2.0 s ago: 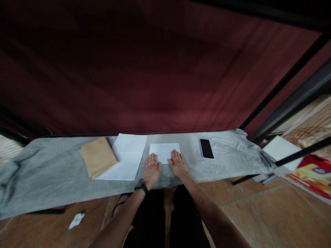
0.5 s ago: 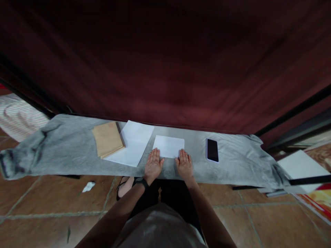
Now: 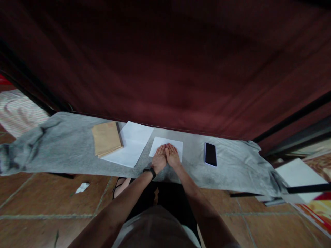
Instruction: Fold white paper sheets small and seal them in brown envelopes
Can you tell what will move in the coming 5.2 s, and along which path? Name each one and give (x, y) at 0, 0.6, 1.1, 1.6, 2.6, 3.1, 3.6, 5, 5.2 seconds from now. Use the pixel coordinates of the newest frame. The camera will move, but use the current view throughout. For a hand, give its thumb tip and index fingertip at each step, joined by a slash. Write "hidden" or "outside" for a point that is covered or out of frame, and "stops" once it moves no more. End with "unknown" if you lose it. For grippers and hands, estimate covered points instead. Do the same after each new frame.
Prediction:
folded white paper sheet: (167, 149) (167, 149) (167, 149) (172, 153) (168, 155) stops
left hand: (165, 156)/(167, 148) (159, 157)/(155, 149) (159, 158)/(155, 150) (151, 156)/(151, 149) (168, 165)/(169, 156) (168, 149)/(167, 142) (174, 148)/(177, 142) (167, 182)/(170, 177) (168, 182)/(173, 174)
right hand: (167, 150)/(166, 146) (179, 150)/(182, 144) (181, 153)/(182, 151) (179, 163)/(177, 162) (172, 168)/(172, 160) (171, 169)/(172, 160) (171, 169)/(172, 160) (162, 161)/(159, 156) (162, 156)/(160, 151)

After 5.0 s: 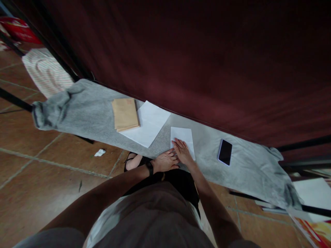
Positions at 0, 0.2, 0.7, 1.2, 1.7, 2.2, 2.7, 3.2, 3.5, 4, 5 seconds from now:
folded white paper sheet: (183, 143) (183, 143) (183, 143) (183, 143) (183, 139) (189, 143) (187, 133) (184, 146) stops
left hand: (178, 168)/(181, 163) (179, 168)/(184, 162) (179, 166)/(185, 160) (175, 145)/(174, 141) (179, 135)/(178, 136) (186, 148)/(189, 148) (184, 144)/(189, 143) (180, 158)/(186, 152) (180, 153)/(185, 144) (177, 148)/(177, 139) (184, 146)/(185, 138)
right hand: (176, 147)/(172, 142) (176, 143)/(174, 137) (189, 143)/(191, 136) (194, 154)/(195, 148) (196, 154)/(195, 148) (203, 154)/(200, 149) (205, 154)/(201, 150) (191, 152)/(191, 145) (182, 151)/(183, 144) (190, 153)/(195, 146) (187, 146)/(189, 139)

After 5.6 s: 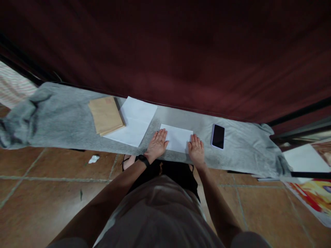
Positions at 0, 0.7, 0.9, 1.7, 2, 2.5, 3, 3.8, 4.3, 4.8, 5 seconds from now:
folded white paper sheet: (175, 138) (175, 138) (175, 138) (175, 138) (175, 139) (179, 134) (180, 139) (181, 141) (181, 139) (182, 129) (186, 125)
left hand: (168, 142)/(166, 132) (166, 152)/(166, 141) (163, 153)/(161, 141) (172, 156)/(172, 145) (171, 155)/(172, 144) (172, 155)/(175, 145) (165, 153)/(173, 146) (167, 156)/(175, 155) (163, 147)/(167, 140) (171, 130)/(169, 131) (169, 130)/(168, 129)
right hand: (190, 144)/(192, 136) (186, 155)/(188, 146) (190, 157)/(192, 147) (179, 141)/(180, 133) (184, 134)/(184, 128) (189, 132)/(189, 134) (189, 146)/(187, 145) (189, 143)/(189, 141) (192, 141)/(192, 141) (195, 134)/(194, 134) (196, 132)/(195, 131)

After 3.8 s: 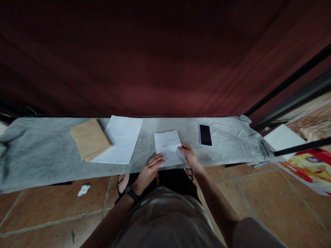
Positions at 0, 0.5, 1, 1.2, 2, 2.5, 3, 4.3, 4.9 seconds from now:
folded white paper sheet: (170, 148) (169, 146) (167, 136) (169, 132) (164, 149) (161, 145) stops
left hand: (159, 166)/(166, 163) (153, 158)/(156, 150) (156, 140)/(155, 142) (154, 140)/(154, 140) (153, 161)/(155, 159) (151, 154)/(151, 157) (151, 154)/(151, 157) (150, 160)/(158, 156) (158, 149)/(159, 141)
right hand: (178, 148)/(178, 146) (180, 146)/(180, 146) (180, 138)/(179, 138) (180, 137)/(180, 135) (177, 154)/(173, 150) (172, 146)/(172, 140) (172, 147)/(172, 141) (169, 158)/(170, 147) (162, 150)/(159, 142)

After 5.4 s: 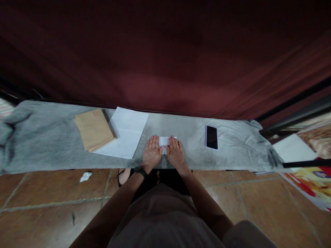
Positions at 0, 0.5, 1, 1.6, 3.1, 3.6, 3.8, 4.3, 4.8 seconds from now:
folded white paper sheet: (164, 145) (164, 145) (164, 145) (164, 145) (164, 145) (164, 145) (164, 146) (164, 134) (163, 142)
left hand: (162, 148)/(158, 137) (156, 149)/(152, 139) (162, 159)/(164, 148) (157, 159)/(154, 148) (161, 153)/(160, 142) (162, 158)/(157, 147) (167, 158)/(160, 147) (160, 141)/(163, 144) (155, 149)/(151, 142)
right hand: (168, 148)/(169, 139) (176, 149)/(178, 140) (162, 159)/(164, 148) (173, 161)/(176, 150) (166, 154)/(167, 144) (176, 152)/(178, 144) (175, 148)/(175, 143) (177, 146)/(173, 144) (174, 148)/(172, 146)

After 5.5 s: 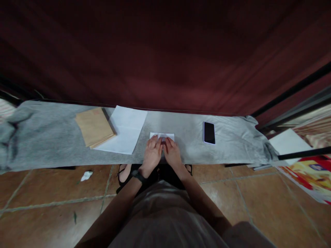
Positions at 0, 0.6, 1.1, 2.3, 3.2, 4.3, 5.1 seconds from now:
right hand: (167, 146)/(166, 139) (170, 151)/(172, 142) (169, 145)/(167, 138) (165, 159)/(166, 149) (165, 158)/(166, 149) (174, 142)/(171, 141) (171, 146)/(173, 140)

